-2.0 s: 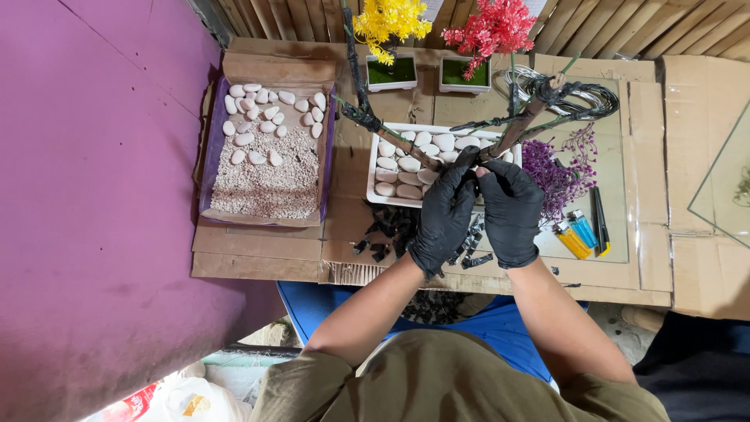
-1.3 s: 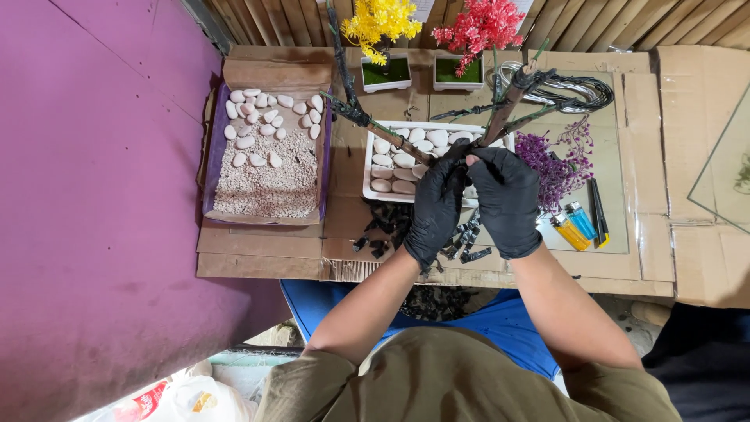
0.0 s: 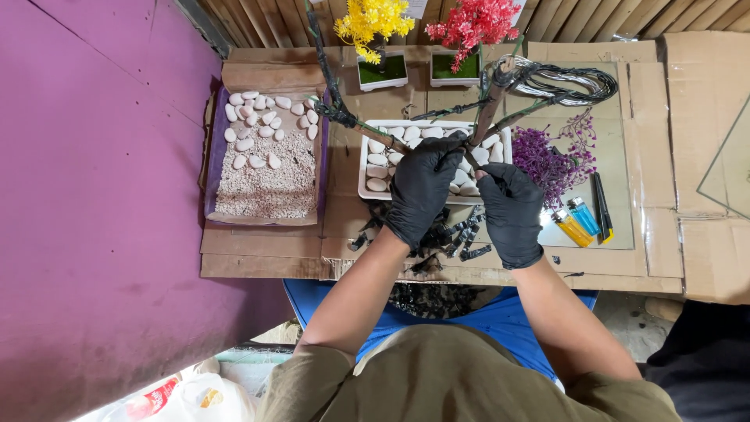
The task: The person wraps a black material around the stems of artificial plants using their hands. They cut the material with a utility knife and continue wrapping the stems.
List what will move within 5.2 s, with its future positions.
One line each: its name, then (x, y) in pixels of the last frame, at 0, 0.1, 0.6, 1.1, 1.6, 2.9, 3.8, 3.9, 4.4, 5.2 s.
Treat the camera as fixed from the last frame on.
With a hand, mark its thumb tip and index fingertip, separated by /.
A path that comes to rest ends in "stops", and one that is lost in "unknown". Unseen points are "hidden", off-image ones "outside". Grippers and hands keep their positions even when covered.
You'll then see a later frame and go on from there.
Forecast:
black plastic wrapping strip: (471, 159) (474, 159) (474, 161) (472, 171) (471, 154) (467, 161) (471, 161) (477, 161) (479, 158) (484, 143)
left hand: (465, 150)/(463, 137) (465, 151)/(463, 137) (452, 153)/(453, 144) (471, 162)/(473, 156) (458, 138)/(458, 130) (455, 137)/(450, 132) (461, 144)/(464, 135) (462, 146)/(463, 136) (472, 143)/(468, 130) (467, 149)/(464, 139)
right hand: (474, 167)/(481, 164) (475, 167)/(483, 165) (474, 169)/(482, 166) (471, 181)/(477, 176) (474, 162)/(486, 159) (461, 174)/(474, 167) (470, 177)/(483, 169) (472, 176)/(486, 164) (477, 175)/(490, 167) (485, 142)/(490, 140)

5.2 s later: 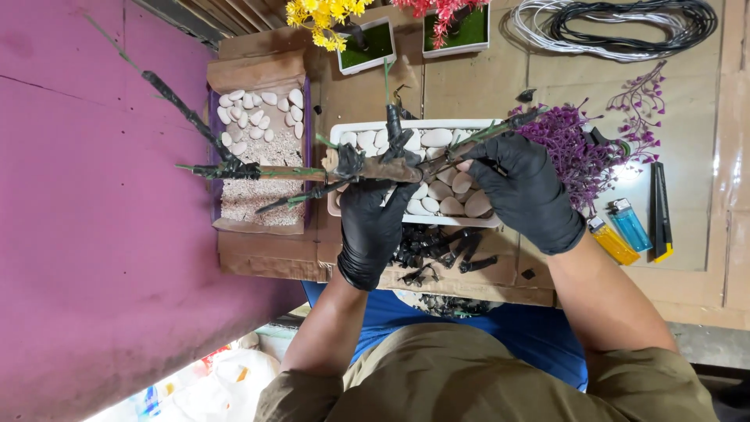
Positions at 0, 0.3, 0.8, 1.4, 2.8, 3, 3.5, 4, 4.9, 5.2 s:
black plastic wrapping strip: (443, 168) (432, 164) (431, 148) (424, 168) hidden hidden (364, 171) (361, 171) (410, 174) (402, 179)
left hand: (419, 179)/(413, 167) (419, 173)/(410, 162) (433, 186)/(414, 178) (410, 219)/(432, 207) (411, 172)/(398, 157) (400, 174)/(393, 158) (374, 175)/(387, 157) (365, 168)/(371, 167) (377, 166)/(378, 151) (374, 172)/(379, 157)
right hand: (448, 165)/(454, 162) (452, 139)/(443, 137) (458, 124)/(427, 126) (427, 115)/(403, 117) (403, 157)/(398, 153) (398, 171)/(391, 163) (381, 150)/(370, 160) (381, 158)/(372, 157) (437, 174)/(452, 158) (419, 178)/(437, 166)

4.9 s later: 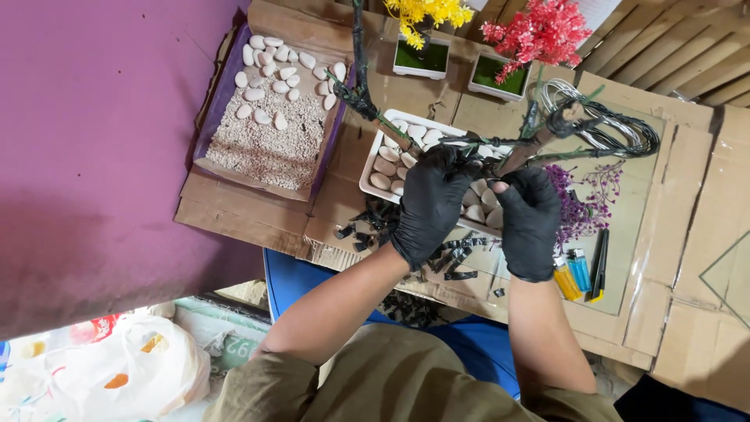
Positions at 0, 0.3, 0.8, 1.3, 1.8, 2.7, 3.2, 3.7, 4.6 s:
black plastic wrapping strip: (485, 173) (482, 175) (476, 179) (479, 179) (486, 181) (460, 248) (420, 358) (414, 374) (393, 328)
left hand: (492, 153)/(477, 143) (486, 157)/(477, 149) (485, 173)/(476, 158) (476, 178)/(470, 154) (488, 202)/(481, 182) (455, 259)/(454, 254) (402, 362)/(408, 344) (409, 380)/(417, 354) (380, 314)/(380, 294)
right hand: (494, 182)/(510, 174) (486, 180)/(505, 175) (472, 201)/(501, 181) (463, 207)/(502, 186) (465, 209)/(499, 185) (464, 249)/(457, 235) (440, 352)/(438, 342) (411, 373)/(410, 350) (409, 348)/(409, 320)

